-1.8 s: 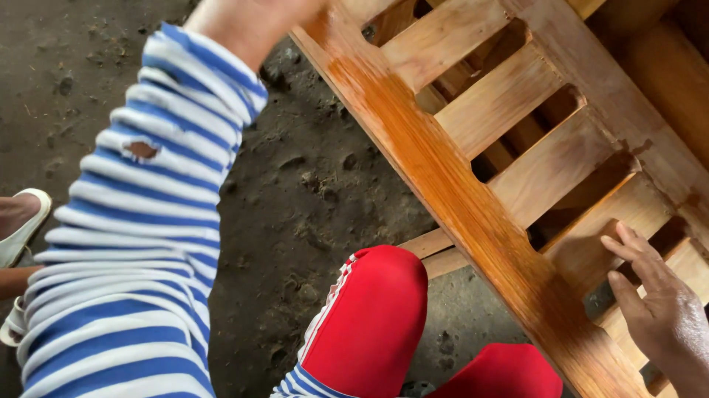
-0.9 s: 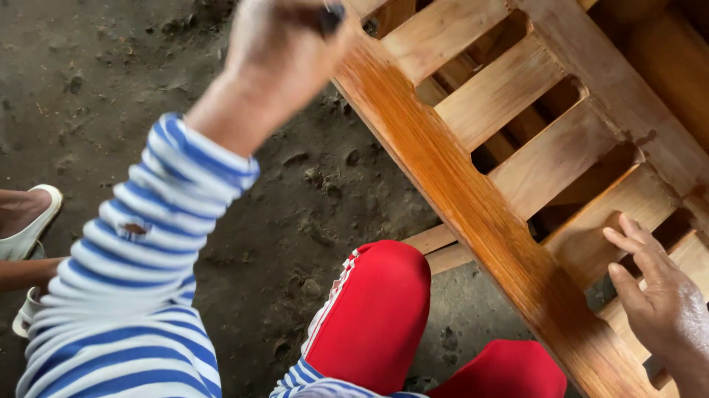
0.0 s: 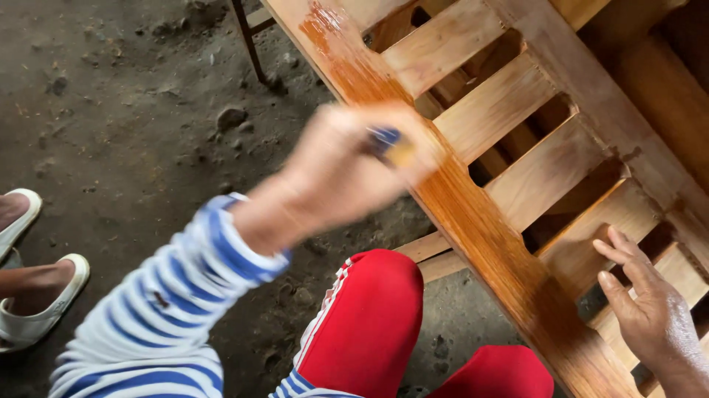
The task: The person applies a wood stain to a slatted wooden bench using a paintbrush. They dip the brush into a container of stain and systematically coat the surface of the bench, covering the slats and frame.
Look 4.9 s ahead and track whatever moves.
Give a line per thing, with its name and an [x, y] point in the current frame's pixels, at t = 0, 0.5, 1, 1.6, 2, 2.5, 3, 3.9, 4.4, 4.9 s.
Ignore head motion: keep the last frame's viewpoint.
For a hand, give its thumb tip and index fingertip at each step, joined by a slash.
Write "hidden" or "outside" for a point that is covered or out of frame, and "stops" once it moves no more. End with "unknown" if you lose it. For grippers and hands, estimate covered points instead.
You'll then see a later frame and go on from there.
paintbrush with blue and yellow handle: [397, 149] [472, 139] [399, 61] outside outside [320, 41] [302, 24] outside [555, 320] [375, 130]
left hand: [433, 160]/[435, 160] [491, 166]/[481, 147] outside outside outside [349, 60]/[346, 46] unknown
right hand: [604, 277]/[596, 243] [604, 277]/[601, 243] [605, 279]/[604, 246] [608, 282]/[610, 248] [607, 282]/[604, 248] [606, 281]/[608, 247] [605, 280]/[607, 245] [608, 279]/[604, 244] [600, 279]/[595, 245] [596, 277]/[590, 242]

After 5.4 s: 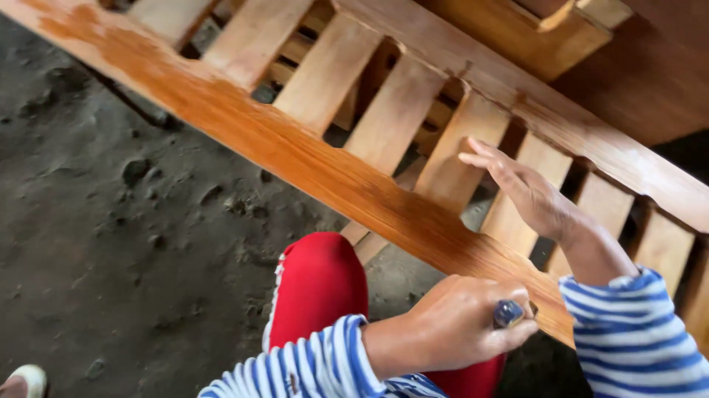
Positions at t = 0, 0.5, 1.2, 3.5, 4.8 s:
paintbrush with blue and yellow handle: [513, 313] [235, 146] [583, 343] [300, 145] [287, 129]
left hand: [529, 322]/[525, 317] [268, 132]/[255, 140] [565, 353]/[612, 320] [323, 147]/[332, 159] [320, 142]/[310, 137]
right hand: [494, 165]/[461, 158] [510, 157]/[470, 147] outside [635, 267]/[637, 237] [441, 128]/[446, 87]

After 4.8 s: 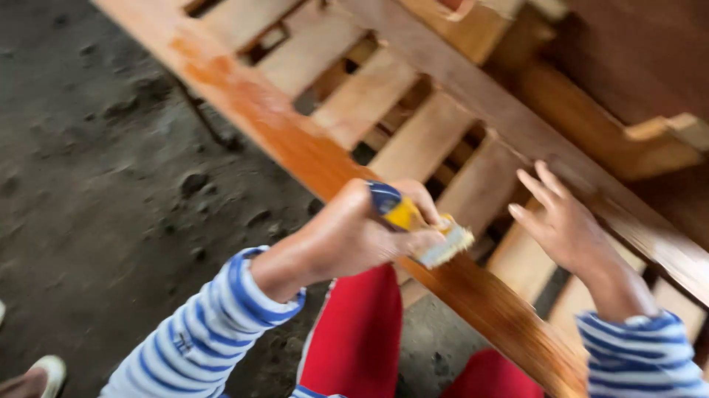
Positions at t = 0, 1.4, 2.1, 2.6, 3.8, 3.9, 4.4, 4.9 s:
paintbrush with blue and yellow handle: [410, 218] outside outside outside outside [706, 368] outside outside
left hand: [440, 237]/[432, 230] [693, 351]/outside outside outside outside outside outside outside
right hand: [514, 212]/[521, 173] outside outside outside outside stops

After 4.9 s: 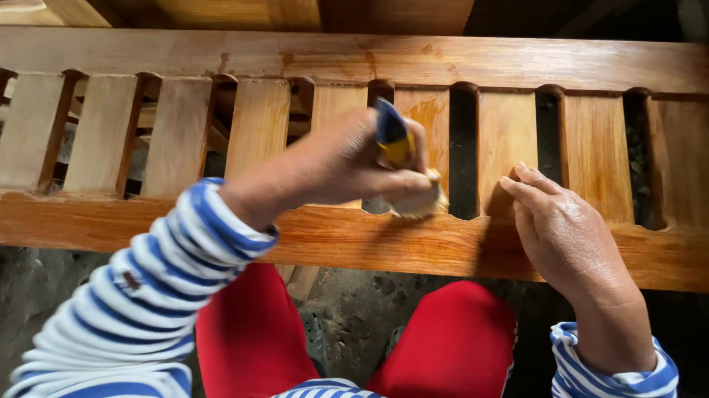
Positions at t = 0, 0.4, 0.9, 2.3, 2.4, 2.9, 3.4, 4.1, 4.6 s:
paintbrush with blue and yellow handle: [401, 155] [435, 77] [423, 73] [380, 78] [382, 103] [414, 93] [468, 121] [483, 77] [468, 95]
left hand: [430, 187]/[418, 185] [441, 93]/[432, 92] [443, 85]/[418, 93] [410, 97]/[400, 95] [417, 131]/[398, 126] [436, 114]/[431, 107] [485, 131]/[466, 132] [494, 83]/[477, 81] [490, 90]/[479, 88]
right hand: [522, 203]/[503, 183] [524, 204]/[506, 182] [522, 206]/[505, 182] [520, 205]/[503, 183] [519, 204]/[503, 184] [520, 207]/[500, 188] [561, 243]/[546, 217] [542, 281]/[530, 253] [543, 283]/[535, 253]

